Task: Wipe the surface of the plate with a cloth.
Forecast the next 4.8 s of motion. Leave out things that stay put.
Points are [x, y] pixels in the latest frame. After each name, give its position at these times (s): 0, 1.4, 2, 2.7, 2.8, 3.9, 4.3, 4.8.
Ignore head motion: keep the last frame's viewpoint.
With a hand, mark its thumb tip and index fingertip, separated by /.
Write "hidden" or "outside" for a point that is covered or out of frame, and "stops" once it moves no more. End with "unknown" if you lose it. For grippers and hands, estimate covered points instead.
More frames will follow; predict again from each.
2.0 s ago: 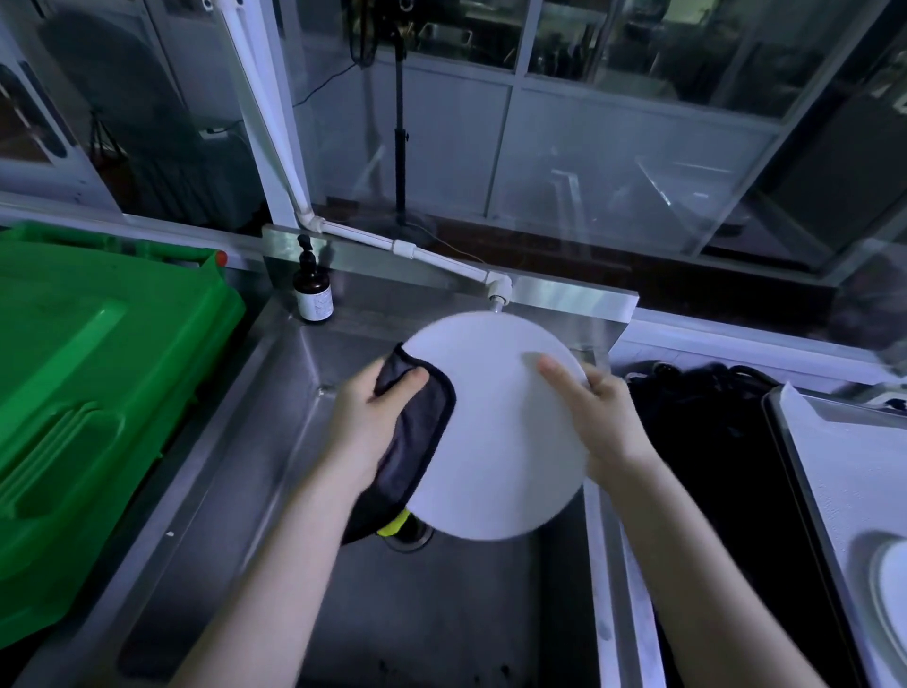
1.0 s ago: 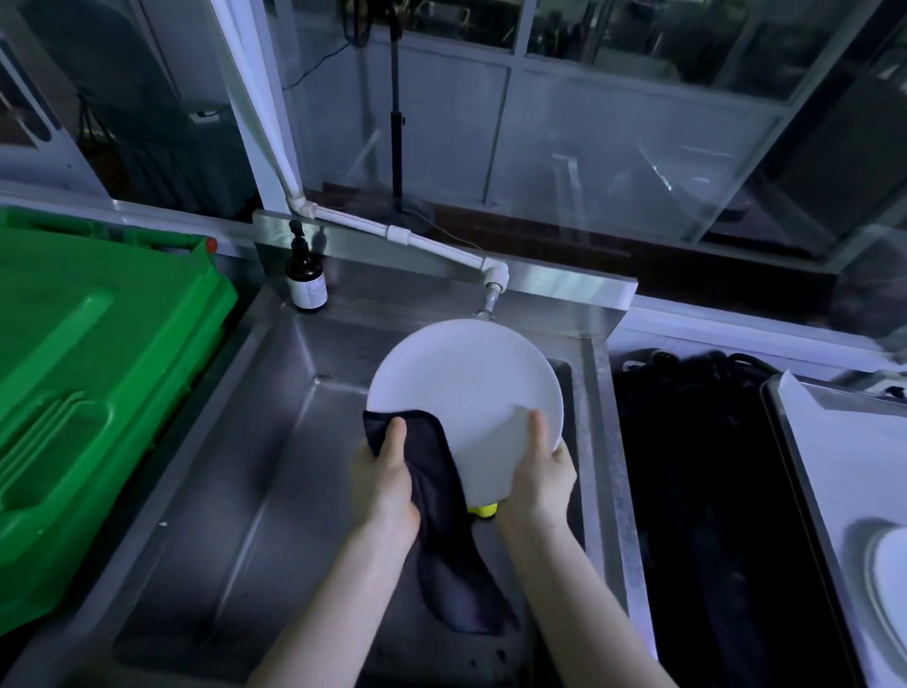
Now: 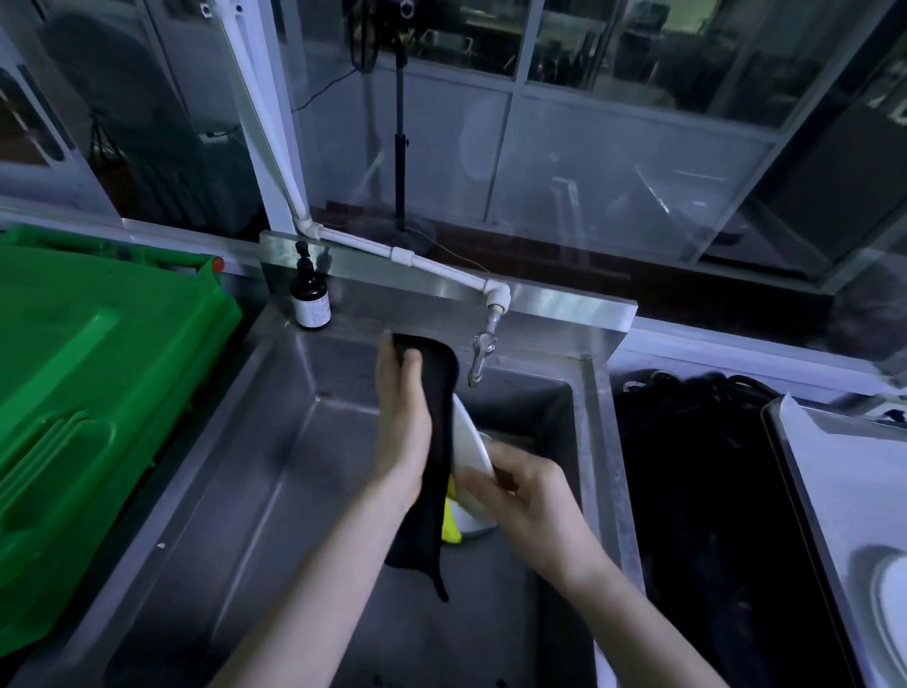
black and yellow cloth: [429, 461] [451, 424] [440, 420] [441, 437] [441, 431] [418, 426] [455, 438] [483, 485]
white round plate: [465, 451] [515, 381] [494, 410] [487, 423] [507, 407] [474, 465] [519, 433] [613, 488]
left hand: [404, 341]/[398, 334] [486, 414]/[481, 349] [532, 412]/[547, 354] [504, 398]/[510, 335] [525, 448]/[540, 377] [522, 423]/[539, 355] [491, 426]/[500, 361] [547, 359]/[561, 347]
right hand: [463, 473]/[452, 482] [583, 394]/[557, 362] [540, 424]/[513, 403] [546, 419]/[524, 403] [559, 412]/[535, 395] [542, 439]/[510, 428] [594, 431]/[559, 413] [684, 497]/[641, 467]

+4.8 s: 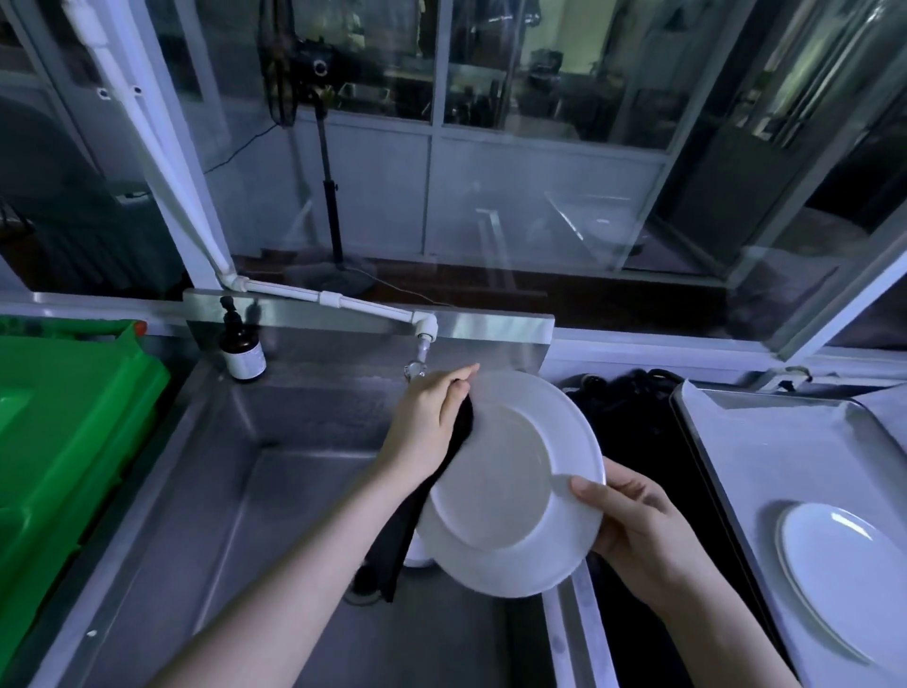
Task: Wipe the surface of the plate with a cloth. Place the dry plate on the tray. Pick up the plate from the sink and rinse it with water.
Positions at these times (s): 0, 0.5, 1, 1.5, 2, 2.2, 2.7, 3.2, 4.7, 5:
black and yellow cloth: [414, 504] [532, 513] [699, 607] [776, 634] [789, 625] [785, 625] [773, 630] [776, 570] [386, 496] [394, 497]
white round plate: [503, 482] [615, 436] [705, 445] [801, 513] [838, 581] [827, 590] [812, 589] [817, 566] stops
white round plate: [418, 550] [418, 550] [418, 550] [418, 550] [418, 550] [418, 550] [418, 550] [418, 550] [420, 504] [422, 515]
left hand: [457, 378]/[471, 366] [587, 387]/[592, 339] [701, 454]/[708, 421] [813, 519]/[808, 458] [819, 554]/[846, 536] [801, 560]/[813, 548] [789, 560]/[775, 518] [787, 498]/[803, 476] [388, 485]/[382, 464] [394, 484]/[388, 468]
right hand: [572, 481]/[542, 462] [689, 465]/[681, 464] [767, 531]/[741, 483] outside outside outside outside [788, 610]/[769, 561] [450, 500]/[462, 485] [451, 513]/[464, 502]

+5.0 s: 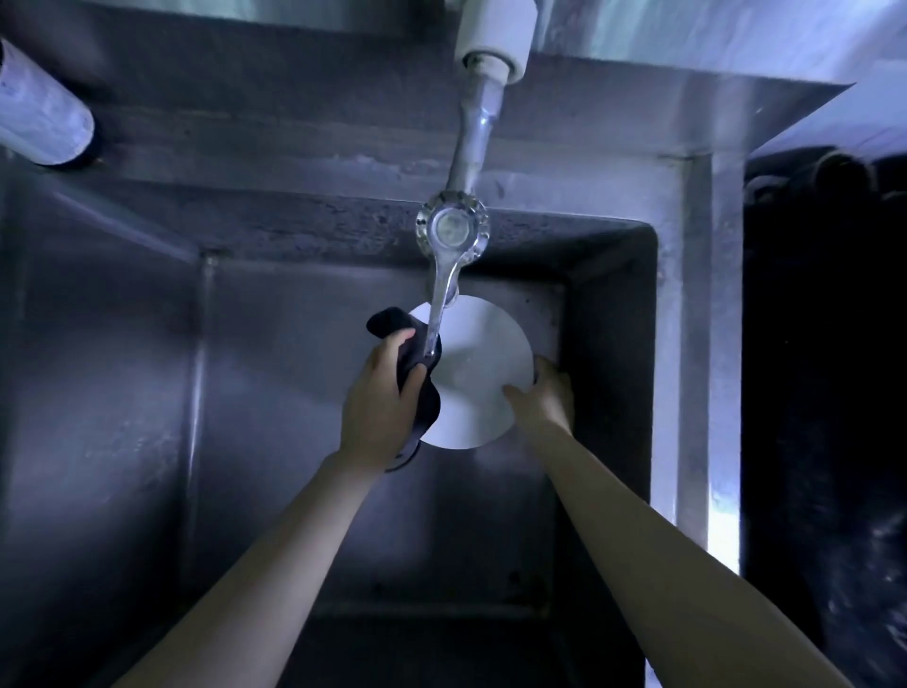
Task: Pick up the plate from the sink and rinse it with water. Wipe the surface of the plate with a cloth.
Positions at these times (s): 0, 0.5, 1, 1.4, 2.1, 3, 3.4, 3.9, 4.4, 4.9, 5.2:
black and yellow cloth: [417, 386] [411, 383] [353, 415] [293, 542] [324, 654] outside outside outside outside outside outside
white round plate: [461, 372] [462, 374] [469, 403] [462, 461] [474, 593] outside outside outside outside outside outside
left hand: [415, 365]/[406, 332] [403, 364]/[394, 335] [339, 394]/[331, 380] [269, 466]/[271, 465] [355, 655]/[377, 560] outside/[464, 621] outside outside outside outside outside
right hand: [506, 389]/[525, 365] [508, 383]/[521, 374] [524, 417]/[540, 414] [542, 495]/[571, 503] [586, 665]/outside outside outside outside outside outside outside

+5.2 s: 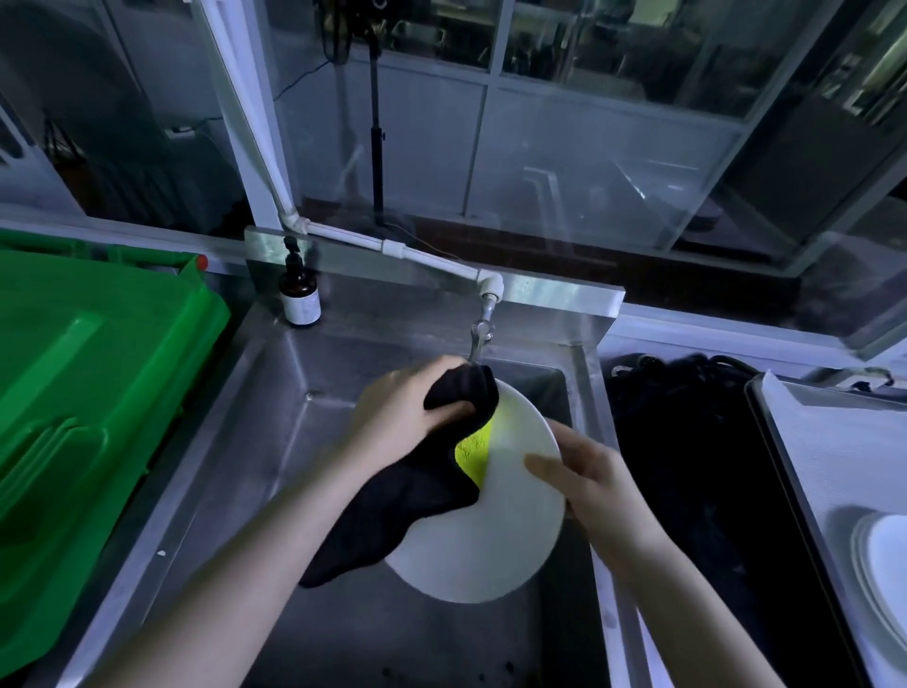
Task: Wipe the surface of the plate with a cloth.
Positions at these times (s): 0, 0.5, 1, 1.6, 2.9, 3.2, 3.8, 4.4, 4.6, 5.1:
black and yellow cloth: [418, 475] [431, 467] [410, 468] [410, 462] [405, 467] [397, 474] [403, 489] [414, 476] [412, 476] [425, 502]
white round plate: [468, 491] [504, 472] [491, 467] [492, 443] [490, 463] [480, 472] [477, 522] [481, 423] [494, 501] [469, 426]
left hand: [471, 403]/[462, 365] [456, 402]/[424, 412] [454, 395]/[429, 392] [432, 391]/[425, 352] [437, 396]/[428, 361] [438, 397]/[442, 355] [454, 426]/[472, 389] [410, 381]/[393, 344] [461, 411]/[475, 365] [392, 406]/[384, 390]
right hand: [527, 463]/[512, 421] [533, 395]/[527, 400] [530, 391]/[522, 396] [554, 390]/[547, 385] [541, 383]/[533, 394] [528, 392]/[519, 401] [494, 417]/[499, 436] [544, 383]/[536, 384] [509, 393]/[521, 413] [540, 416]/[525, 426]

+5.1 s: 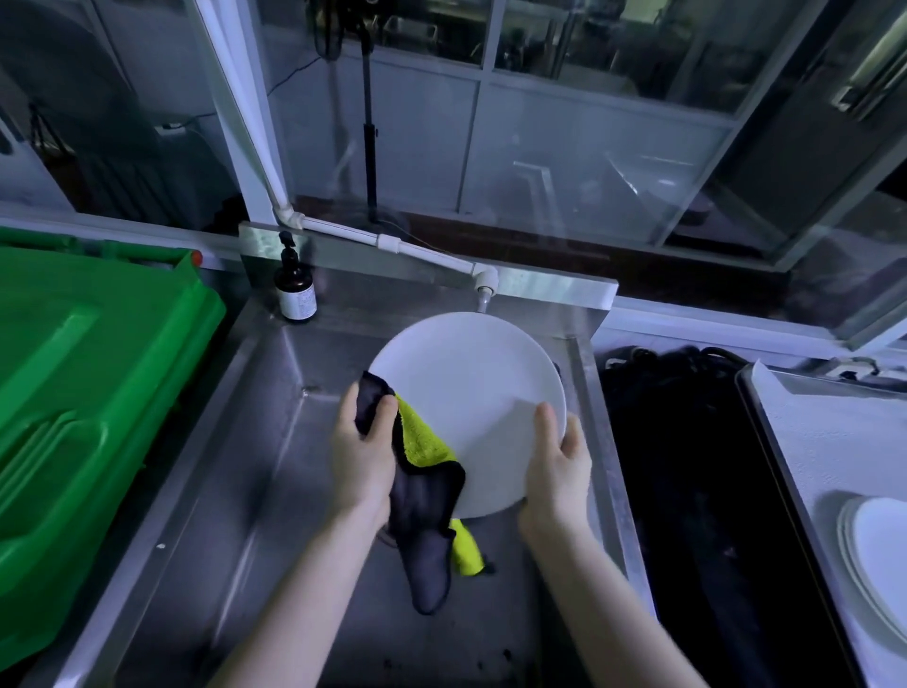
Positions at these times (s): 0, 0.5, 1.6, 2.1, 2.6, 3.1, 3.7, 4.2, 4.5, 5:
black and yellow cloth: [424, 489] [399, 468] [405, 491] [388, 466] [392, 486] [420, 488] [407, 450] [471, 417] [470, 419] [463, 444]
white round plate: [466, 414] [480, 470] [458, 432] [468, 470] [471, 462] [471, 429] [485, 428] [499, 434] [492, 456] [483, 462]
left hand: [390, 396]/[382, 381] [437, 383]/[447, 355] [383, 404]/[384, 396] [415, 395]/[422, 378] [410, 393]/[416, 385] [397, 414]/[402, 408] [412, 392]/[410, 404] [506, 408]/[485, 361] [497, 380]/[508, 336] [493, 396]/[500, 344]
right hand: [536, 404]/[521, 414] [512, 375]/[512, 400] [525, 417]/[511, 445] [507, 385]/[506, 408] [519, 389]/[516, 399] [545, 420]/[521, 441] [530, 465]/[480, 456] [520, 441]/[506, 435] [529, 434]/[509, 432] [526, 425]/[499, 426]

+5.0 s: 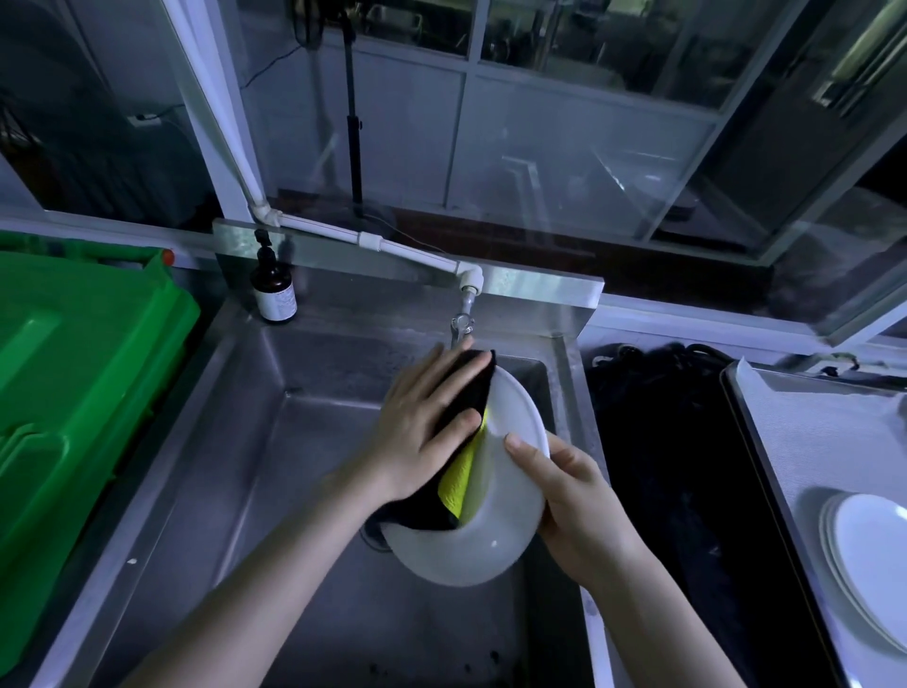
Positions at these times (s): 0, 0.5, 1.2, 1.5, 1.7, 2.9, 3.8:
black and yellow cloth: [444, 454] [425, 448] [419, 418] [415, 421] [424, 414] [416, 440] [407, 458]
white round plate: [463, 474] [473, 449] [499, 385] [471, 413] [491, 398] [485, 409] [479, 433]
left hand: [474, 404]/[482, 349] [447, 387]/[459, 340] [448, 429]/[461, 376] [475, 395]/[491, 343] [473, 425]/[491, 372] [430, 378]/[433, 330] [432, 397]/[435, 343]
right hand: [507, 436]/[480, 435] [524, 429]/[504, 423] [556, 384]/[529, 371] [526, 405]/[502, 392] [547, 389]/[522, 379] [546, 395]/[517, 388] [544, 403]/[514, 399]

